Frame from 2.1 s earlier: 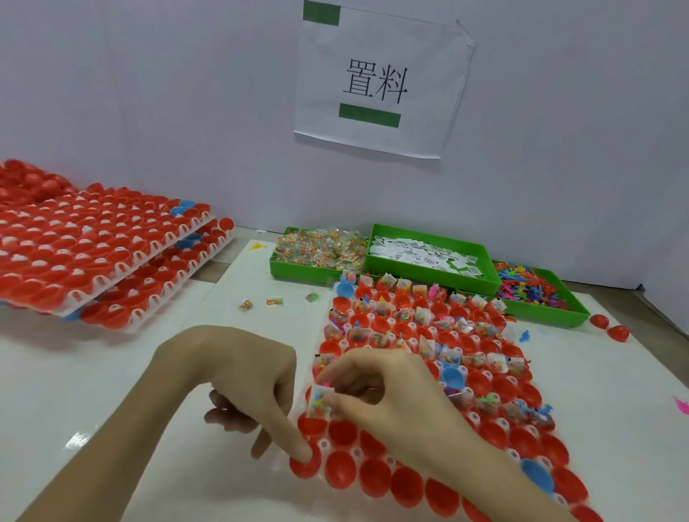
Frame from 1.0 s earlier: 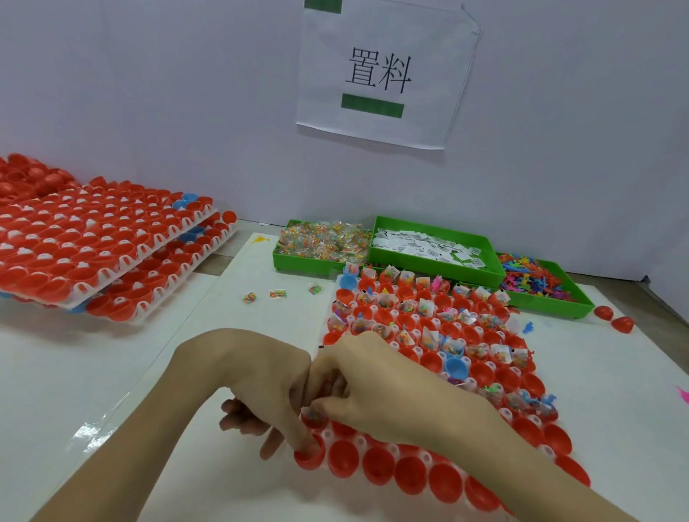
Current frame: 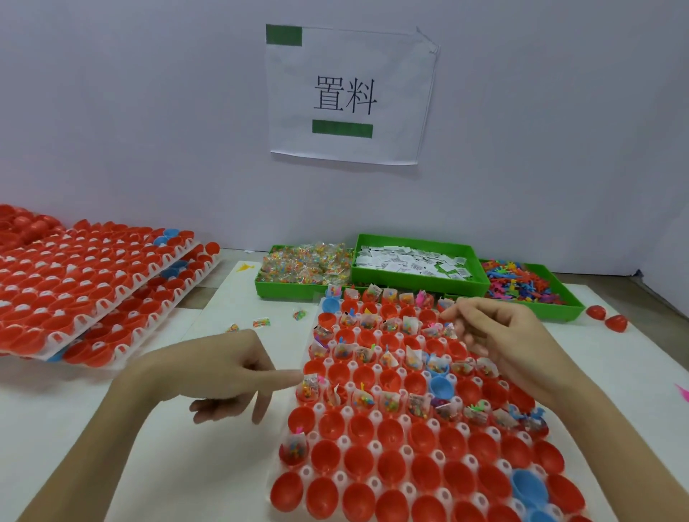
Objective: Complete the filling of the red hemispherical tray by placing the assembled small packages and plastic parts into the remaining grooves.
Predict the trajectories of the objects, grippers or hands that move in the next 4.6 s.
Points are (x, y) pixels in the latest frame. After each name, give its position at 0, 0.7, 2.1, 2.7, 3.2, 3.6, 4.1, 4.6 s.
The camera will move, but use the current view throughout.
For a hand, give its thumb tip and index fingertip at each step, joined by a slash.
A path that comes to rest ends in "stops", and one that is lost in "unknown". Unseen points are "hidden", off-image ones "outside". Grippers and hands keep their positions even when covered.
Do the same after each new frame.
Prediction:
small clear candy packet: hidden hidden (318, 284) (347, 302) (345, 302) (356, 315) (397, 347) (392, 354)
small white paper slip: hidden hidden hidden hidden hidden (442, 259) (400, 344) hidden
left hand: (303, 373)/(259, 410) (296, 274)/(300, 274) (294, 290)/(322, 278) (338, 311)/(355, 298) (334, 307)/(351, 294) (350, 319)/(349, 306) (391, 351)/(395, 343) (388, 353)/(396, 332)
right hand: (461, 303)/(441, 318) (473, 304)/(473, 310) (479, 304)/(481, 312) (433, 262)/(435, 265) (430, 267)/(436, 269) (435, 257)/(438, 256) (408, 351)/(407, 343) (449, 321)/(434, 316)

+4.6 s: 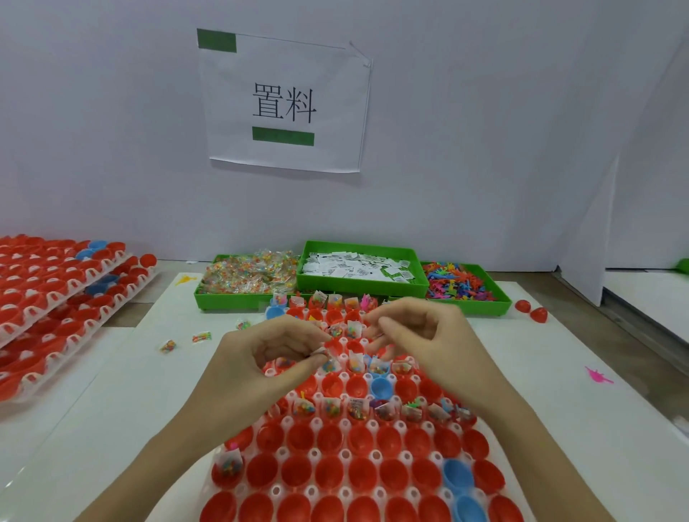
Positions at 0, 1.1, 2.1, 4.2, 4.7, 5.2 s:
small clear candy packet: (326, 360) (316, 357) (328, 360) (256, 472) stops
left hand: (323, 360)/(329, 338) (308, 353)/(316, 338) (319, 357)/(326, 345) unknown
right hand: (384, 323)/(369, 319) (438, 280)/(445, 281) (338, 344)/(340, 343) (266, 458)/(252, 455) (272, 443)/(267, 445) (263, 429)/(263, 442)

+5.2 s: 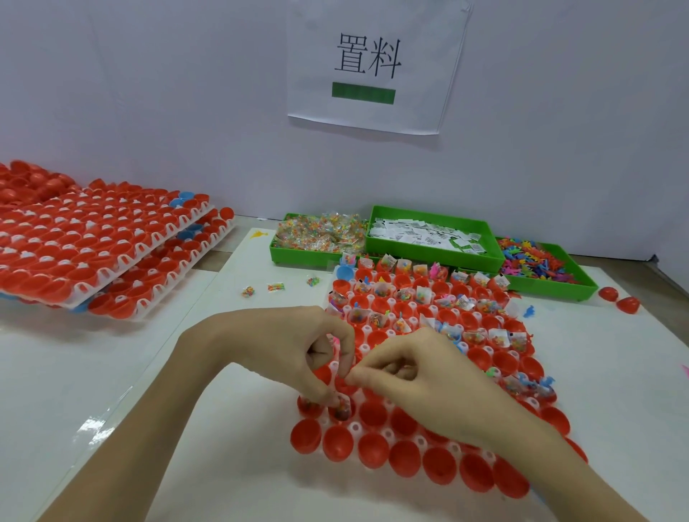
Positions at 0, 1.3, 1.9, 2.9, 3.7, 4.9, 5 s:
small clear candy packet: hidden hidden (344, 264) (383, 315) (379, 312) (385, 306) (390, 311)
small white paper slip: hidden hidden hidden hidden (466, 230) (418, 279) (404, 307)
left hand: (337, 400)/(338, 370) (322, 248)/(324, 249) (341, 270)/(346, 261) (377, 316)/(382, 307) (370, 315)/(381, 304) (382, 308)/(381, 296) (388, 310)/(388, 301)
right hand: (350, 370)/(348, 382) (486, 272)/(461, 294) (499, 272)/(474, 288) (446, 249)/(450, 250) (467, 215)/(482, 242) (430, 277)/(426, 269) (416, 303)/(413, 297)

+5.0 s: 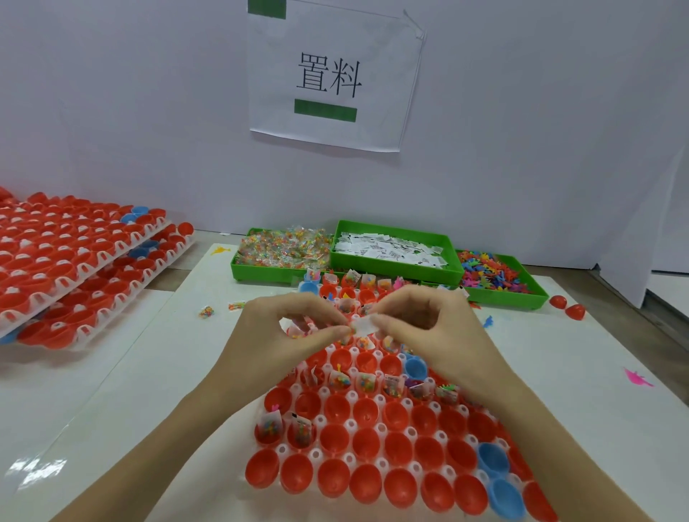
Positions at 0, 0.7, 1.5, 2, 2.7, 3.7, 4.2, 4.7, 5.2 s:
small clear candy packet: (349, 330) (364, 348) (357, 342) (352, 339) (362, 339) (332, 425) (334, 439) stops
left hand: (347, 329)/(346, 320) (374, 363)/(367, 337) unknown
right hand: (375, 320)/(373, 314) (363, 345)/(364, 329) (472, 280)/(475, 273) (470, 275)/(475, 271) (375, 326)/(374, 320) (330, 436)/(338, 418) (336, 442)/(338, 427) (339, 437)/(340, 433) (375, 349)/(368, 377)

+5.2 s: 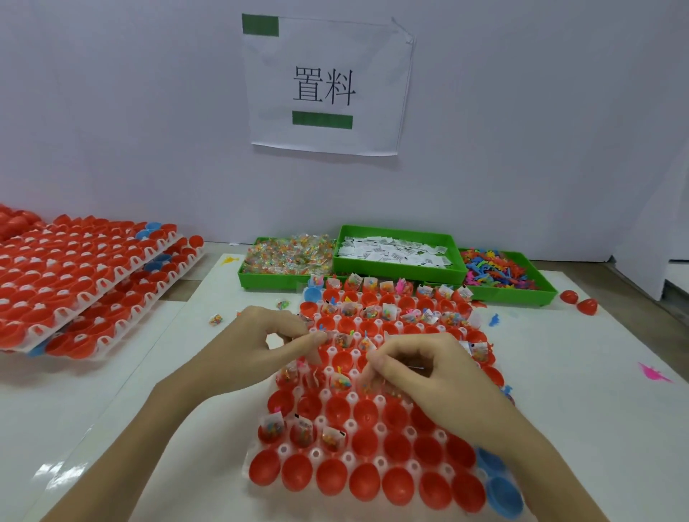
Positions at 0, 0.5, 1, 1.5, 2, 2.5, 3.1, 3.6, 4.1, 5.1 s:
small clear candy packet: hidden hidden hidden hidden (298, 257) (333, 320) (344, 335) (343, 336) (344, 334) (369, 353)
small white paper slip: hidden hidden hidden hidden hidden hidden hidden hidden (439, 252) (370, 347)
left hand: (324, 335)/(321, 360) (281, 260)/(288, 252) (278, 268)/(282, 269) (285, 273)/(288, 271) (298, 265)/(301, 255) (332, 325)/(333, 317) (338, 333)/(340, 327) (336, 333)/(339, 326) (340, 333)/(344, 309) (365, 342)/(362, 332)
right hand: (368, 351)/(362, 378) (416, 307)/(401, 334) (431, 300)/(416, 327) (435, 298)/(421, 325) (447, 295)/(430, 318) (444, 284)/(431, 278) (416, 265)/(438, 262) (431, 253)/(432, 263) (438, 252)/(441, 250) (382, 338)/(371, 335)

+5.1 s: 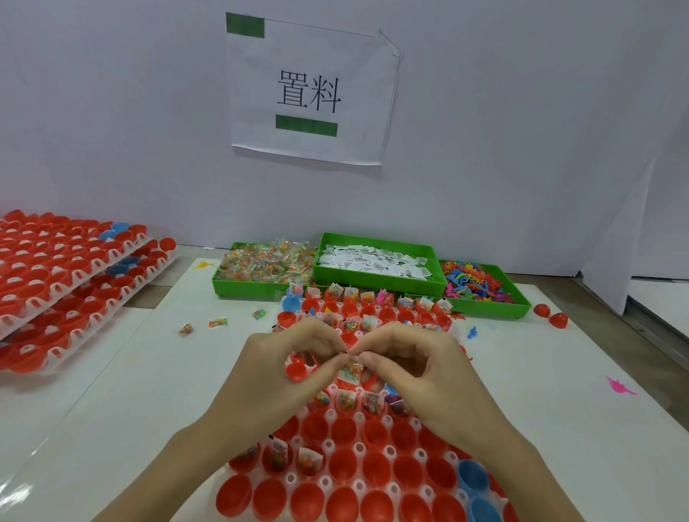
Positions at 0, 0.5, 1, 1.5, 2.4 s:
left hand: (346, 358)/(344, 346) (347, 365)/(346, 361) (345, 367)/(344, 360) (344, 368)/(343, 361) (336, 362)/(335, 356)
right hand: (364, 353)/(353, 350) (370, 349)/(368, 338) (460, 290)/(458, 281) (461, 275)/(465, 278) (473, 264)/(474, 269)

